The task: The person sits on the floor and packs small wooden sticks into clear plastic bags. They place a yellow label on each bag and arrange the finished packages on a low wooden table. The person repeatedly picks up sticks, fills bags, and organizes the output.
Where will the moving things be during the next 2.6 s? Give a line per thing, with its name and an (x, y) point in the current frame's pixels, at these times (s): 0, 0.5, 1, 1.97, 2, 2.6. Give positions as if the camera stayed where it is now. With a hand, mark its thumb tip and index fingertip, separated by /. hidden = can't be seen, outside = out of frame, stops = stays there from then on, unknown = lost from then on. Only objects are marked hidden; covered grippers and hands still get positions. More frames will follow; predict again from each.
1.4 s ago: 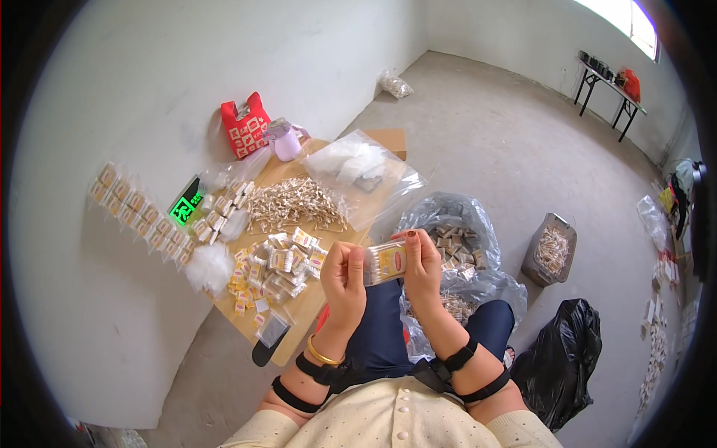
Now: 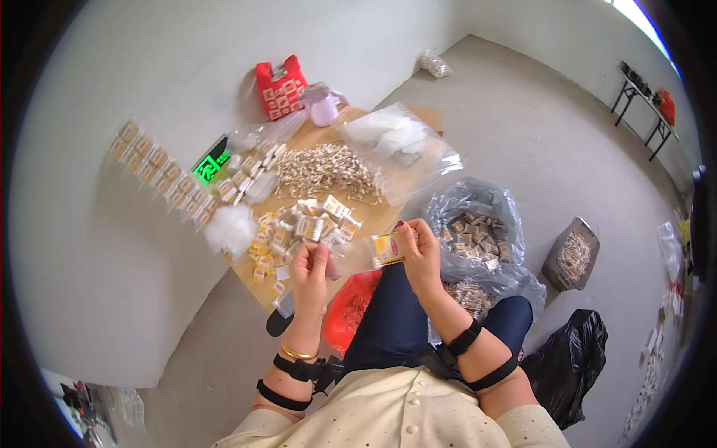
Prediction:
small clear plastic bag: (348, 258) (289, 295) (294, 284) (293, 301) stops
bundle of wooden cotton swabs: (389, 249) (395, 250) (381, 262) (463, 266) (467, 266) (500, 298)
yellow paper label: (388, 248) (394, 249) (379, 261) (260, 254) (261, 252) (271, 221)
left hand: (323, 246)/(326, 254) (279, 295)/(267, 292) (319, 292)/(295, 271) (280, 267)/(271, 266) (279, 263)/(268, 260) (273, 232)/(262, 223)
right hand: (402, 225)/(400, 234) (409, 225)/(401, 236) (391, 238)/(388, 245) (476, 247)/(471, 255) (480, 248)/(474, 256) (516, 290)/(524, 288)

